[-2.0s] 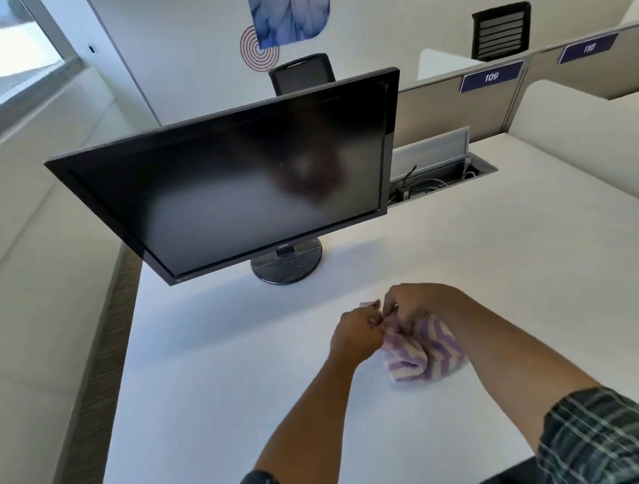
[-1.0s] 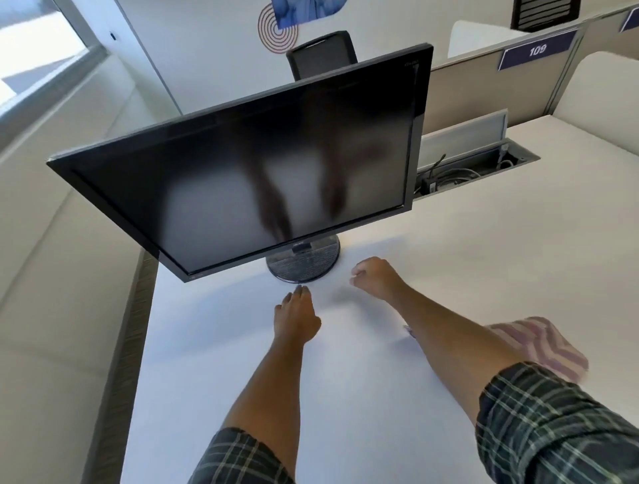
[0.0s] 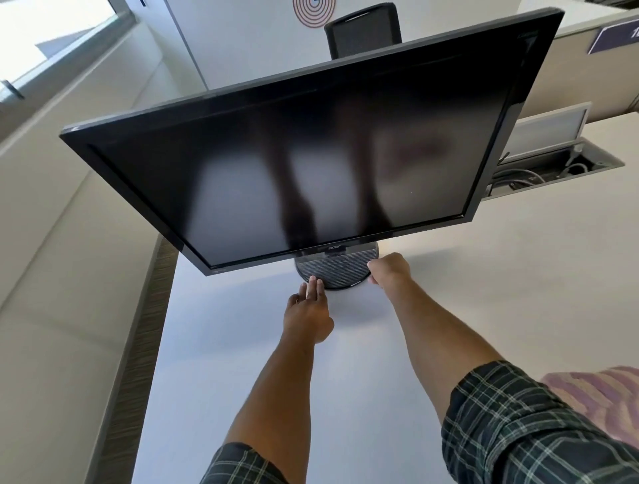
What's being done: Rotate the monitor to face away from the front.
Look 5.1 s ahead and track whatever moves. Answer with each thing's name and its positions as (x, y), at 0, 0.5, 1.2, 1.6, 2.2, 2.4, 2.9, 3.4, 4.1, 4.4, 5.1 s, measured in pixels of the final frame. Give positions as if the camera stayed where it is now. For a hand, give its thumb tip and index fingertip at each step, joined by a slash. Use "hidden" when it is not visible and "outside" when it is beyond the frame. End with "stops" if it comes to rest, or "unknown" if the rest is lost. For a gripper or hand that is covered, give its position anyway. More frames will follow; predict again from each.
black Acer monitor: (324, 165) (345, 177) (334, 197) (331, 204) (348, 264) (338, 243) (387, 279) (344, 305) (310, 240) (310, 240) (288, 221)
left hand: (318, 312)/(317, 277) (302, 301)/(302, 273) (319, 307)/(311, 286) (319, 286)/(317, 304) (560, 193)/(552, 95) (559, 189)/(520, 173) (518, 178)/(470, 197) (381, 202)/(362, 190) (568, 198)/(516, 248) (439, 290)/(432, 298) (383, 300)/(335, 303)
right hand: (377, 270)/(373, 277) (358, 288)/(360, 291) (331, 301)/(333, 304) (333, 343)/(339, 353) (488, 348)/(467, 347) (441, 348)/(433, 350) (416, 351)/(409, 346) (369, 379)/(363, 374) (387, 345)/(385, 342) (430, 285)/(430, 285) (376, 227)/(372, 226)

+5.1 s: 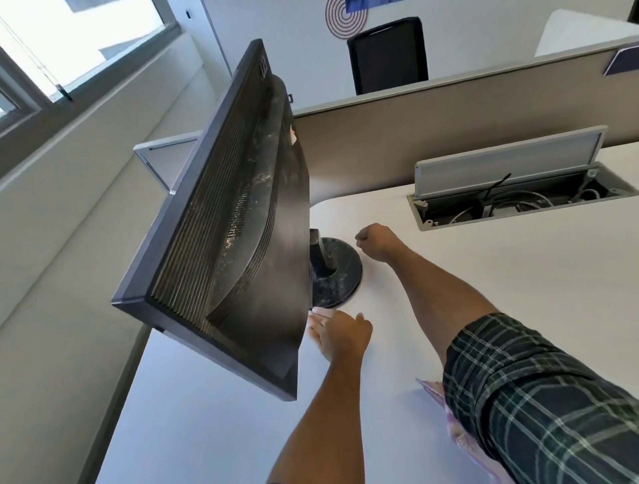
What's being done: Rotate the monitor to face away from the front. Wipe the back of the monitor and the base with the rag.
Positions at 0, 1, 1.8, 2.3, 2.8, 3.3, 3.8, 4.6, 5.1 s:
black Acer monitor: (255, 230) (235, 221) (269, 176) (280, 173) (269, 178) stops
purple and white zigzag rag: (461, 434) (461, 434) (461, 434) (461, 434) (515, 463) (507, 398) (397, 314) (281, 318) (173, 254)
left hand: (357, 313)/(312, 311) (344, 308)/(307, 316) (304, 306)/(277, 291) (292, 303)/(279, 291) (479, 422)/(454, 388) (437, 360)/(436, 377) (345, 341)/(356, 337) (213, 288)/(222, 296) (43, 199)/(70, 185)
right hand: (362, 240)/(360, 238) (364, 255)/(364, 257) (351, 296)/(352, 295) (347, 303)/(347, 307) (434, 301)/(450, 341) (493, 356)/(502, 370) (411, 325)/(413, 312) (264, 241)/(285, 266) (128, 163)/(152, 180)

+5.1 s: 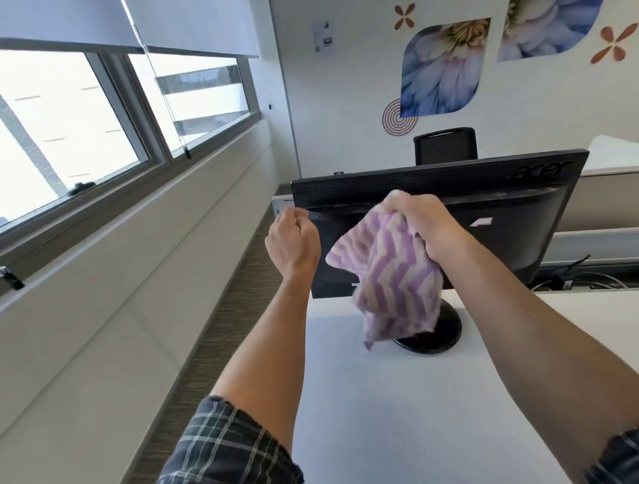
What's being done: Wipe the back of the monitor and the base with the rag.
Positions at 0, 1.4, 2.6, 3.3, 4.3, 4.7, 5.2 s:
purple and white zigzag rag: (391, 269) (381, 255) (334, 247) (413, 246) (371, 256) (453, 258) (431, 259)
left hand: (297, 222)/(308, 216) (295, 207)/(307, 181) (303, 201)/(312, 181) (298, 192)/(313, 178) (304, 196)/(318, 181) (310, 193)/(318, 188) (408, 190)/(399, 159)
right hand: (383, 206)/(399, 218) (381, 203)/(377, 208) (333, 198)/(324, 176) (422, 191)/(412, 185) (344, 222)/(332, 223) (432, 204)/(427, 206) (418, 208)/(402, 200)

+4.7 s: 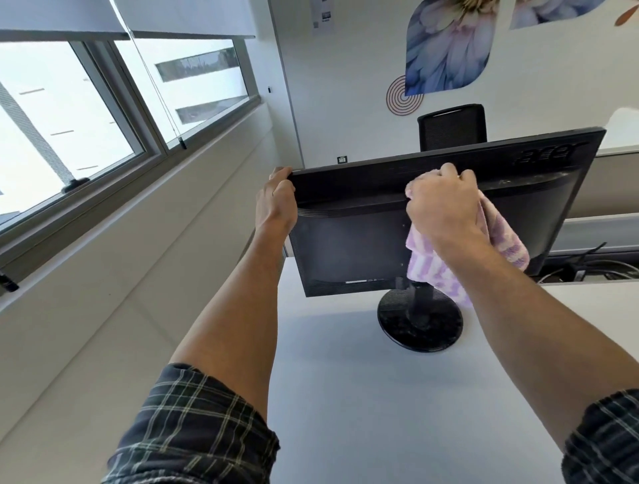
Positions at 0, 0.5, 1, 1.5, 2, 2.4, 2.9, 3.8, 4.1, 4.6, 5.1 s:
purple and white zigzag rag: (449, 254) (424, 257) (502, 252) (469, 252) (547, 247) (580, 242) (473, 251) (488, 225) (531, 223) (630, 177) (553, 239)
left hand: (291, 189)/(301, 181) (398, 182)/(389, 147) (392, 181)/(393, 157) (393, 184)/(393, 157) (391, 187)/(397, 155) (394, 187)/(395, 157) (393, 189)/(398, 155) (464, 172)/(462, 168) (456, 179)/(461, 148) stops
right hand: (426, 196)/(420, 198) (410, 201)/(393, 192) (511, 195)/(487, 197) (454, 209)/(430, 202) (556, 188)/(532, 181) (559, 175)/(539, 173) (467, 201)/(445, 196) (481, 154)/(466, 144) (545, 149)/(524, 142) (565, 185)/(548, 183) (551, 199)/(515, 185)

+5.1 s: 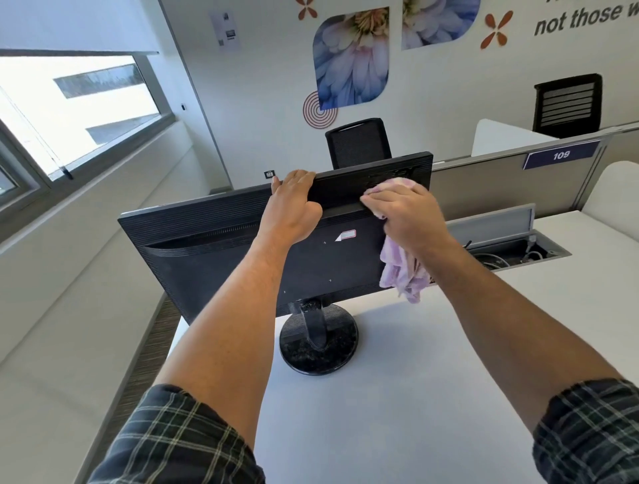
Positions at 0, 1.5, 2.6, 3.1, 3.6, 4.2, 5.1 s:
purple and white zigzag rag: (401, 254) (453, 241) (377, 286) (382, 293) (389, 259) (385, 300) (357, 308)
left hand: (304, 209)/(311, 176) (299, 210)/(309, 174) (300, 211)/(309, 173) (306, 213)/(309, 176) (347, 234)/(357, 210) (347, 232)/(359, 198) (287, 252)/(300, 218)
right hand: (394, 219)/(367, 207) (423, 201)/(420, 175) (372, 273)/(374, 237) (394, 264)/(406, 227) (381, 230)/(374, 197) (402, 280)/(398, 266) (346, 281)/(347, 273)

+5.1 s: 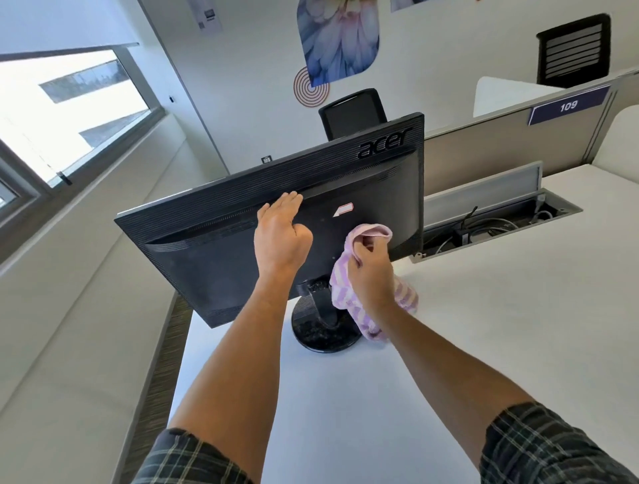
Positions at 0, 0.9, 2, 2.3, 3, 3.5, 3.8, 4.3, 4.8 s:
black Acer monitor: (295, 220) (285, 225) (288, 228) (281, 230) (279, 231) (278, 231) stops
purple and white zigzag rag: (364, 284) (306, 263) (281, 268) (217, 299) (247, 326) (210, 313) (227, 320) (178, 275) (215, 322)
left hand: (288, 234)/(298, 198) (230, 256)/(239, 215) (157, 292)/(146, 255) (154, 289)/(149, 259) (176, 319)/(163, 293) (230, 287)/(163, 266) (195, 270)/(146, 250) (177, 259)/(150, 229) (217, 318)/(203, 285)
right hand: (351, 258)/(351, 250) (305, 220)/(293, 198) (238, 246)/(219, 230) (179, 265)/(162, 249) (208, 306)/(183, 297) (174, 274)/(155, 262) (182, 273)/(154, 259) (211, 239)/(192, 229) (214, 243)/(199, 234)

